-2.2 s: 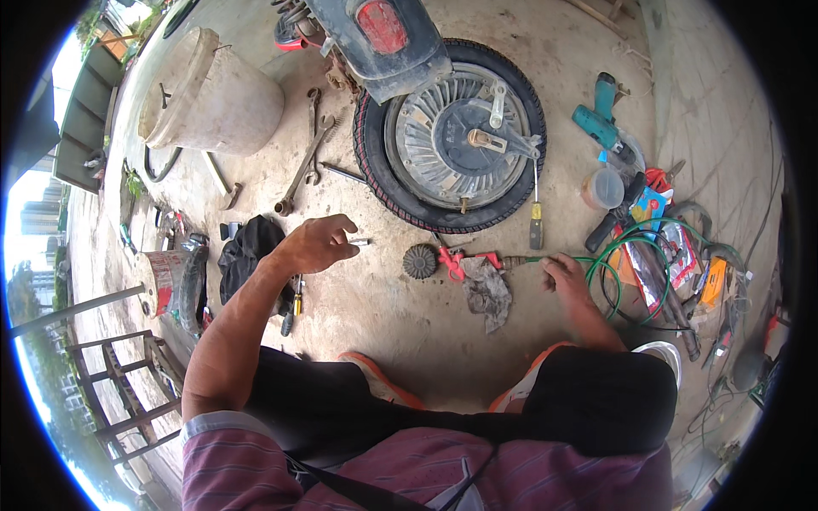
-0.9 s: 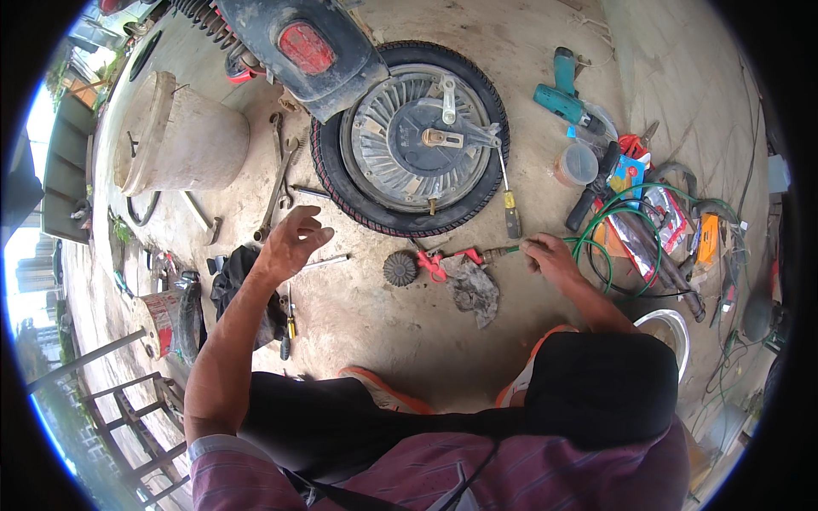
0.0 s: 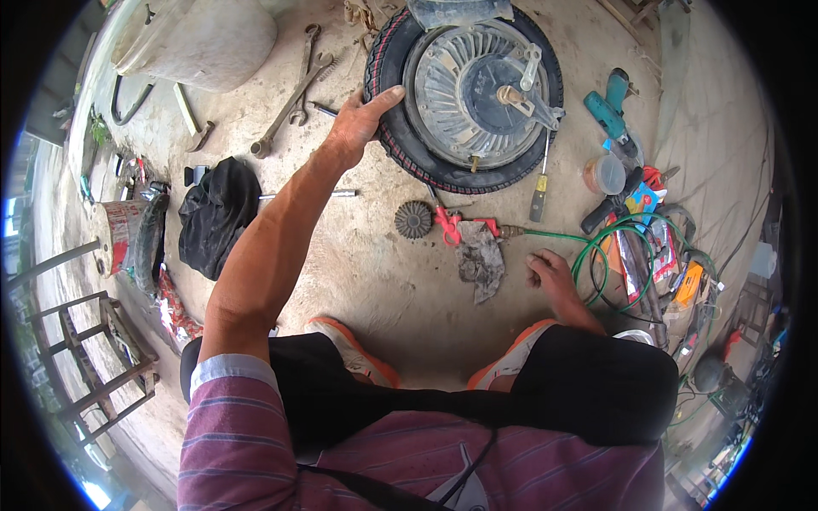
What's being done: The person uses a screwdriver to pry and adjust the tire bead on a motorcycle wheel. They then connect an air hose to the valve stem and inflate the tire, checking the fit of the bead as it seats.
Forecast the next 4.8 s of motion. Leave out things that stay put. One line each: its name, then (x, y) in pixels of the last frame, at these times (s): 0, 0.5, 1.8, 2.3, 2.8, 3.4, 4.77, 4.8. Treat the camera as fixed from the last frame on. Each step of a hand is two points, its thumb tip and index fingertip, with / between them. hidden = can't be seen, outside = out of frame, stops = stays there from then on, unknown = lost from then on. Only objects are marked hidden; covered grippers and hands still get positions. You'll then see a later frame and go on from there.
red tire inflator with gauge and black nozzle hose: (451, 226) (451, 226) (456, 257) stops
dirty gray rag: (479, 259) (479, 259) (478, 305) stops
small metal valve tool on key ring: hidden hidden (373, 199) hidden hidden hidden (433, 231) (439, 233)
left hand: (401, 89)/(391, 90) (407, 221)/(402, 200) (328, 190)/(320, 188) (360, 213)/(365, 202) (367, 212)/(372, 200) (383, 212)/(391, 201) (418, 228)/(416, 225) (433, 228)/(429, 226)
right hand: (529, 258)/(526, 265) (523, 259)/(521, 264) (493, 315)/(500, 308) (489, 313)/(495, 305) (491, 308)/(494, 302) (506, 288)/(509, 281) (506, 260)/(510, 252) (499, 258)/(504, 250)

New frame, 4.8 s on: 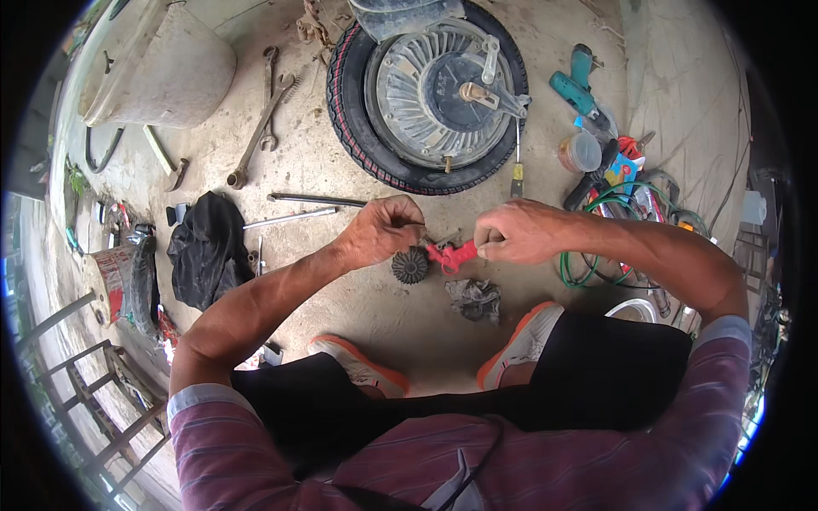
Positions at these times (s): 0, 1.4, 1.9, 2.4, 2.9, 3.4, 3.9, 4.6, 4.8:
small metal valve tool on key ring: (426, 238) (441, 189) (446, 187) (438, 190) (439, 195) (445, 195) stops
left hand: (420, 233)/(415, 232) (430, 178)/(441, 153) (431, 185)/(446, 162) (421, 185)/(437, 167) (424, 180)/(438, 166) stops
right hand: (488, 255)/(492, 246) (439, 198)/(437, 202) (438, 195)/(438, 199) (437, 195)/(436, 198) (444, 196)/(442, 200) stops

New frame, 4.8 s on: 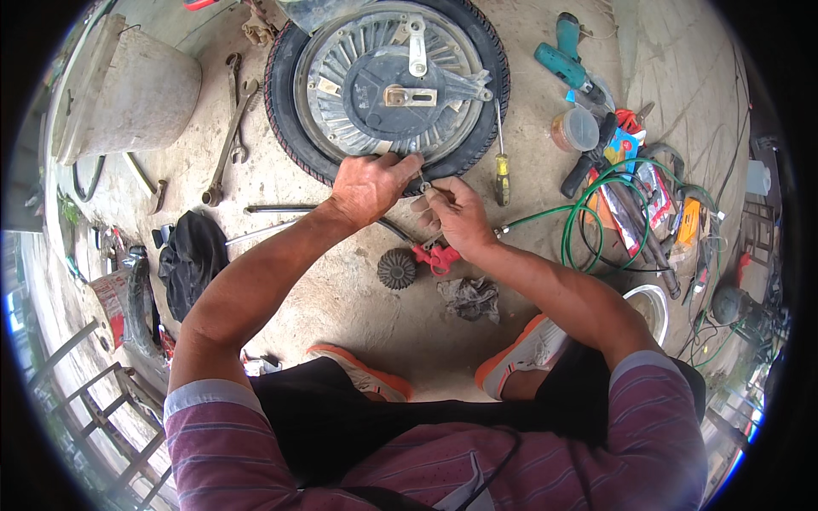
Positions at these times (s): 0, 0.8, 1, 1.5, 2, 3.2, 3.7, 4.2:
right hand: (427, 191)/(423, 189) (425, 192)/(435, 184) (425, 188)/(437, 182) (429, 187)/(424, 191) (425, 196)/(424, 201) (421, 196)/(428, 206) stops

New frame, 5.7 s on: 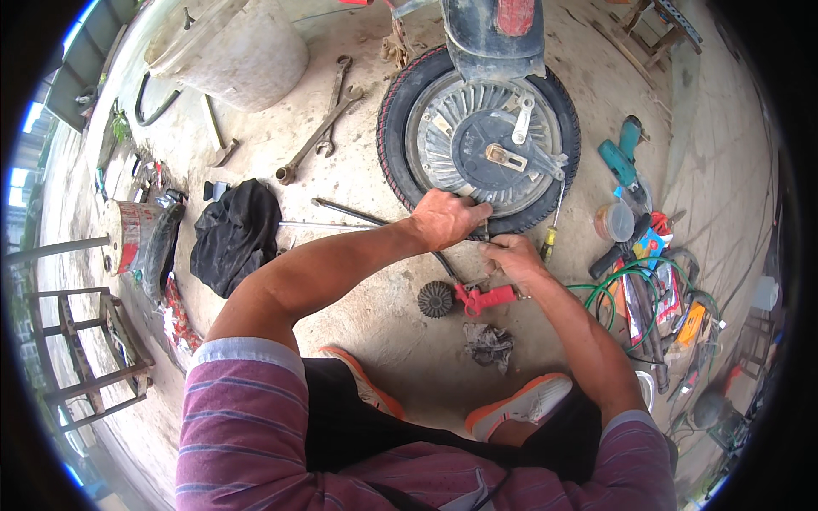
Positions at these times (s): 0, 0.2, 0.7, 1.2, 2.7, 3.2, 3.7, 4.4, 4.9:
small metal valve tool on key ring: (487, 238) (486, 237) (485, 235) (486, 236) (484, 237) (484, 239) (488, 262) stops
right hand: (480, 244)/(481, 253) (480, 245)/(479, 253) (472, 248)/(480, 257) (476, 247)/(481, 254) (476, 242)/(475, 247) (472, 253)/(478, 257) (488, 275)/(498, 271) (609, 301)/(611, 288) (581, 303)/(585, 299)

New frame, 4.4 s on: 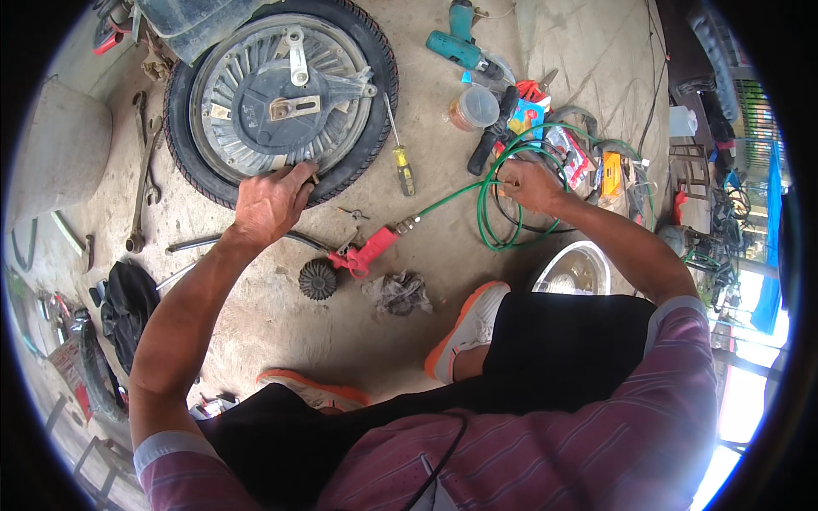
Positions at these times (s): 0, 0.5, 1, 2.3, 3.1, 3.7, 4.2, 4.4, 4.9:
red tire inflator with gauge and black nozzle hose: (357, 259) (357, 259) (326, 280) (297, 296) (301, 287) (319, 287) (331, 293) (327, 270) (328, 287)
green air hose: (504, 189) (501, 200) (476, 232) (528, 154) (502, 220) (428, 281) (442, 302) (443, 305) (407, 240)
left hand: (304, 187)/(311, 168) (308, 186)/(314, 166) (374, 207)/(373, 201) (396, 271)/(376, 282) (350, 278)/(335, 270) (371, 297)/(359, 287) (382, 320)/(376, 314) (380, 310)/(371, 297) (378, 321)/(363, 312)
right hand: (506, 190)/(503, 176) (474, 207)/(477, 200) (435, 232)/(437, 216) outside (406, 202)/(398, 189) (398, 275)/(417, 266) (412, 288)/(427, 286) (410, 282)/(427, 297) (406, 292)/(416, 271)

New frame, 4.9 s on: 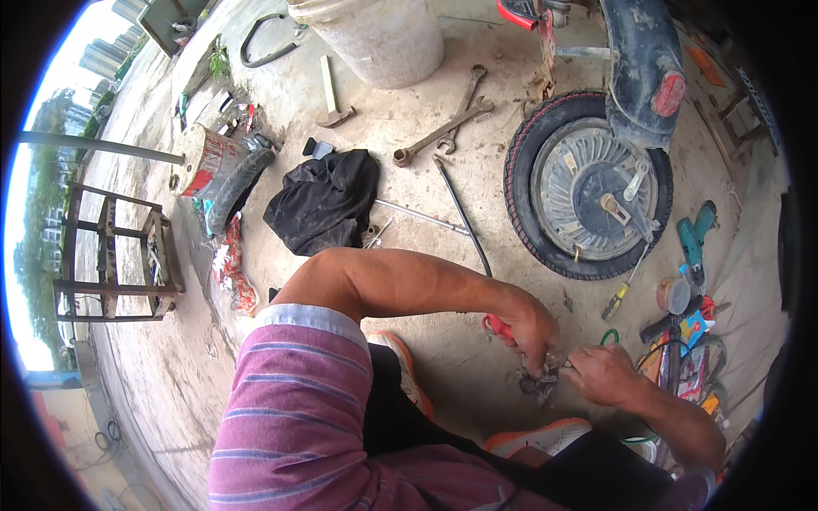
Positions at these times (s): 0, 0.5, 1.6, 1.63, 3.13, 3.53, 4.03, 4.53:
red tire inflator with gauge and black nozzle hose: (500, 327) (501, 317) (502, 318) (502, 319) (501, 319) (503, 317) (504, 305) (508, 314)
green air hose: (611, 342) (602, 407) (622, 406) (621, 406) (621, 403) (627, 394) (632, 398) (646, 309)
left hand: (535, 377)/(525, 364) (533, 373)/(532, 358) (528, 373)/(524, 363) (528, 374)/(524, 363) (538, 366)/(531, 353) (545, 367)/(536, 348) (549, 361)/(544, 348) (554, 358)/(536, 341)
right hand: (562, 375)/(577, 368) (565, 371)/(563, 385) (558, 382)/(562, 384) (558, 382)/(561, 385) (576, 356)/(572, 371) (579, 358)/(576, 355) (582, 354)/(581, 369) (582, 350)/(586, 335)

